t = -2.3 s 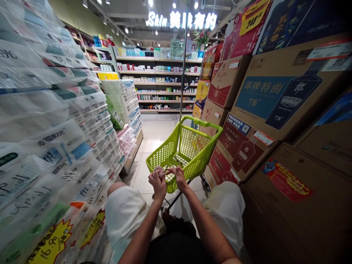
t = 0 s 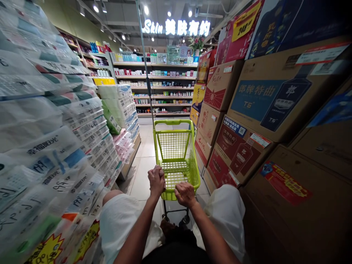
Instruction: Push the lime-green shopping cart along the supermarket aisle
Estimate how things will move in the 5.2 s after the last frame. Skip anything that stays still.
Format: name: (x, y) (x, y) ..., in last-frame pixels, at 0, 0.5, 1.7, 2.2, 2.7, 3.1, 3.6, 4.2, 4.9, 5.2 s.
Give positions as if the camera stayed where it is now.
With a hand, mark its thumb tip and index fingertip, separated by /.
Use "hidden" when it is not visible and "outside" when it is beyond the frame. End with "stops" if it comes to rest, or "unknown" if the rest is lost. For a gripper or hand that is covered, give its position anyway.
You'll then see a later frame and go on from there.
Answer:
lime-green shopping cart: (177, 163) (174, 162) (172, 162) (172, 162) (172, 160) (172, 159) (168, 158) stops
pink cleaning cloth: (159, 172) (159, 177) (162, 203) (162, 199) (163, 195) (166, 189) (170, 183) (174, 175) (172, 171) (172, 168)
left hand: (162, 174)/(162, 170) (161, 181)/(165, 177) (157, 189)/(156, 193) unknown
right hand: (176, 190)/(178, 193) (177, 190)/(179, 193) (175, 188)/(178, 193) (177, 187)/(180, 192) (172, 184)/(173, 190) (182, 180)/(183, 187) (186, 181)/(183, 186) (189, 178)/(186, 186) (190, 176)/(190, 185) (190, 174)/(190, 181)

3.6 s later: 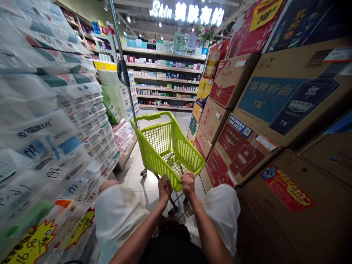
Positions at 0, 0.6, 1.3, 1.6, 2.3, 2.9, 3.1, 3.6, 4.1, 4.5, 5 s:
pink cleaning cloth: (167, 177) (172, 170) (170, 166) (170, 163) (162, 159) (132, 138) (138, 141) (140, 149) (153, 158) (170, 168) (187, 179)
right hand: (183, 177)/(180, 182) (187, 175)/(183, 182) (189, 172)/(187, 181) (188, 170)/(188, 177) (184, 171)/(183, 177) (177, 169)/(179, 173) (178, 169)/(180, 173) (178, 169)/(182, 173) (183, 168)/(184, 174) (194, 169)/(187, 175) (201, 171)/(188, 172)

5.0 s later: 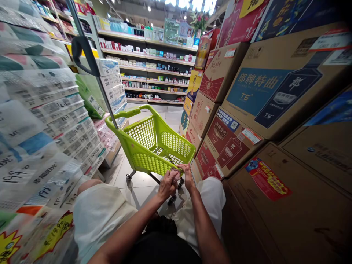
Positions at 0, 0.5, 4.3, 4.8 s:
pink cleaning cloth: (174, 176) (167, 180) (131, 156) (128, 146)
left hand: (174, 181)/(179, 174) (170, 182)/(171, 176) (127, 153)/(127, 156) (135, 152)/(131, 148)
right hand: (188, 167)/(175, 168) (184, 169)/(173, 169) (181, 157)/(182, 162) (172, 156)/(172, 160)

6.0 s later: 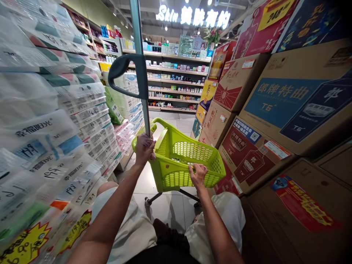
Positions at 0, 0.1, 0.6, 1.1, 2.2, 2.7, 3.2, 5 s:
lime-green shopping cart: (179, 160) (178, 160) (181, 159) (184, 159) (179, 157) (174, 157) (173, 157) (170, 153)
pink cleaning cloth: (148, 145) (147, 144) (137, 147) (157, 155) (140, 167) (141, 172) (156, 175) hidden
left hand: (155, 141)/(147, 137) (154, 146)/(145, 140) (140, 151)/(138, 144) (161, 166)/(153, 160) (144, 167)/(147, 161) (140, 166)/(146, 163) (158, 172)/(160, 165) unknown
right hand: (190, 166)/(191, 169) (190, 166)/(191, 170) (192, 166)/(194, 170) (184, 163)/(180, 161) (184, 160)/(184, 168) (188, 161)/(186, 168) (188, 159)/(187, 167) (179, 167)/(173, 170)

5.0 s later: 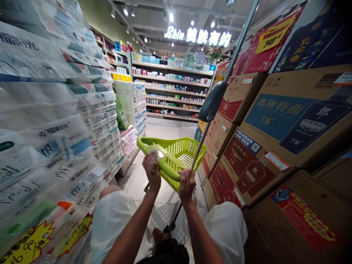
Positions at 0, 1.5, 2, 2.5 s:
pink cleaning cloth: hidden (164, 149) (166, 151) (157, 163)
right hand: (183, 173)/(177, 176) (188, 175)/(182, 177) (193, 174)/(186, 178) (199, 172)/(194, 178)

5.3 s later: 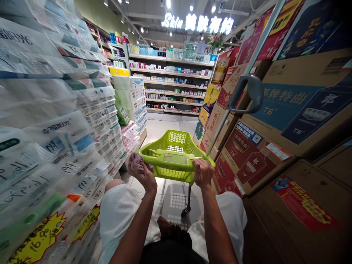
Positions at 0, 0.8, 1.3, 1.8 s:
lime-green shopping cart: (175, 156) (183, 153) stops
pink cleaning cloth: (135, 164) (163, 172) (167, 167) hidden
left hand: (143, 162)/(137, 158) (178, 158)/(171, 161) (167, 166)/(166, 162) unknown
right hand: (196, 164)/(191, 167) (188, 155)/(185, 152) (192, 155)/(186, 153) (194, 156)/(187, 153)

